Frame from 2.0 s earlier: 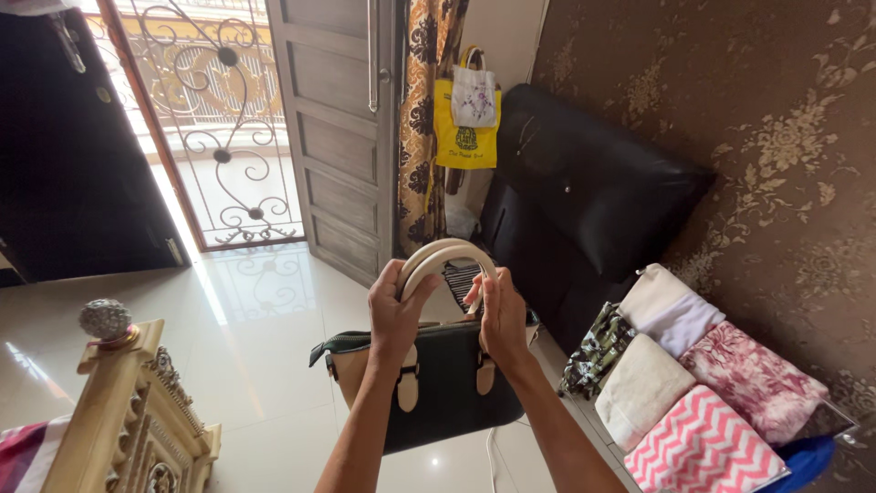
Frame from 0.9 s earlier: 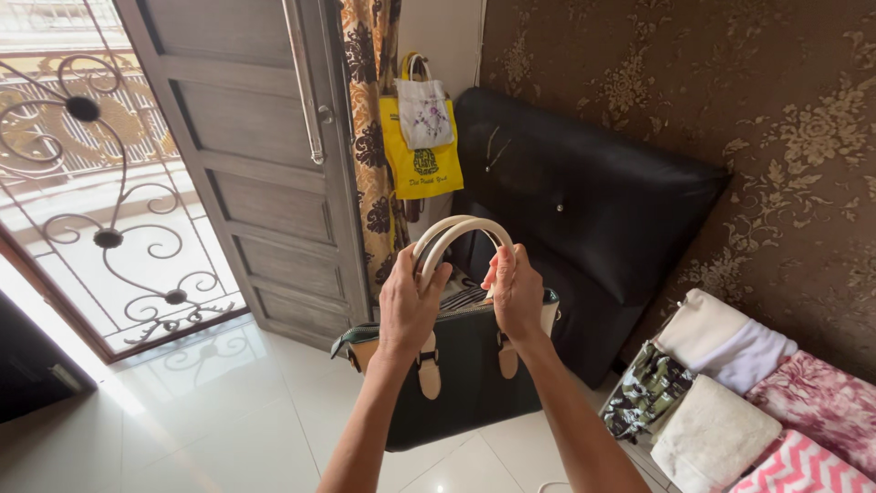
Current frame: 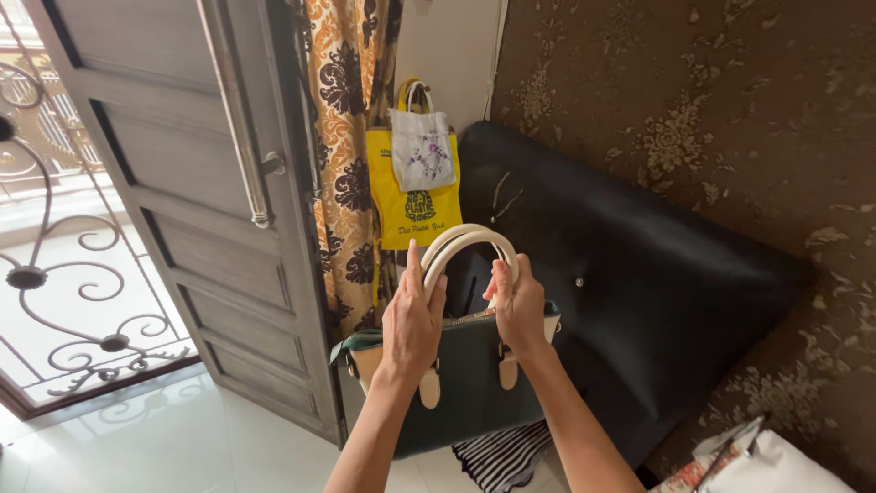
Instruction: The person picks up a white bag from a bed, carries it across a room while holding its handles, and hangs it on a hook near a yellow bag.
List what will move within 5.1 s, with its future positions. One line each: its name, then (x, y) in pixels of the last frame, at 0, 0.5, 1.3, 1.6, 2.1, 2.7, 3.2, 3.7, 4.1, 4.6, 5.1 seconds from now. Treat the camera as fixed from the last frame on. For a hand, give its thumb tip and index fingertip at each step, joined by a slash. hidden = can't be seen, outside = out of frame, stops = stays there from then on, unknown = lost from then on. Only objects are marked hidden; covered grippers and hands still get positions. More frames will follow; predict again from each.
green and cream handbag: (463, 377) (453, 297) (434, 224) (439, 207) (442, 174) (429, 170) (425, 171) (429, 164) (421, 167) stops
left hand: (440, 277)/(409, 239) (439, 220)/(415, 193) (429, 166)/(411, 147) (432, 153)/(414, 138) (432, 125)/(417, 116) (415, 121)/(407, 108) (412, 127)/(403, 110) (426, 150)/(412, 131) (430, 182)/(424, 161) (434, 199)/(424, 178) (464, 193)/(454, 170)
right hand: (499, 261)/(493, 277) (488, 209)/(481, 223) (464, 160)/(459, 174) (464, 147)/(459, 158) (457, 119)/(452, 131) (435, 122)/(435, 131) (429, 132)/(432, 133) (432, 160)/(444, 143) (438, 197)/(444, 180) (450, 206)/(461, 194) (467, 201)/(481, 188)

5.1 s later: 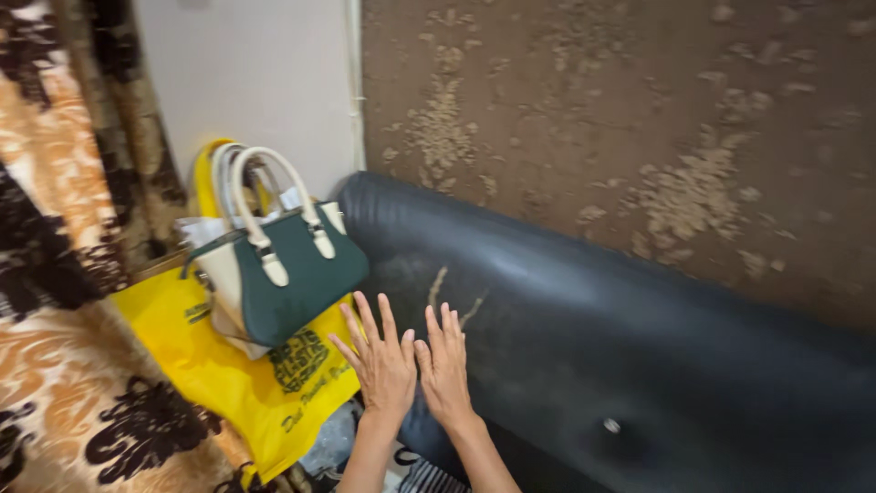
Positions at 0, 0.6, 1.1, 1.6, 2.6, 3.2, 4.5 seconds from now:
left hand: (410, 332)/(380, 296) (567, 377)/(535, 328) outside/(844, 464) outside unknown
right hand: (418, 343)/(431, 309) (626, 420)/(659, 387) outside unknown

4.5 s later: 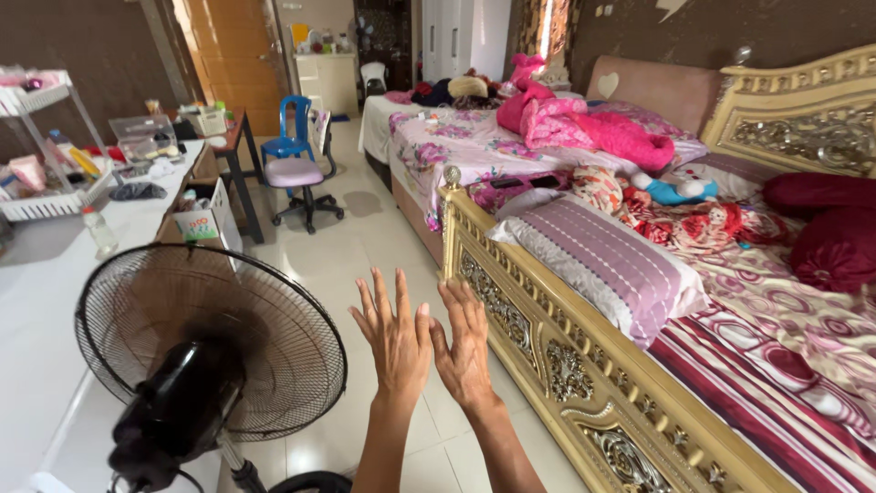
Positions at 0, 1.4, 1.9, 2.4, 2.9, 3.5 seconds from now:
left hand: (426, 308)/(400, 274) (423, 213)/(405, 191) (407, 197)/(390, 178) (400, 174)/(385, 157) (397, 161)/(382, 146) (360, 152)/(346, 137)
right hand: (432, 322)/(442, 286) (434, 218)/(439, 196) (417, 202)/(421, 183) (408, 177)/(409, 159) (402, 161)/(402, 144) (365, 150)/(365, 136)

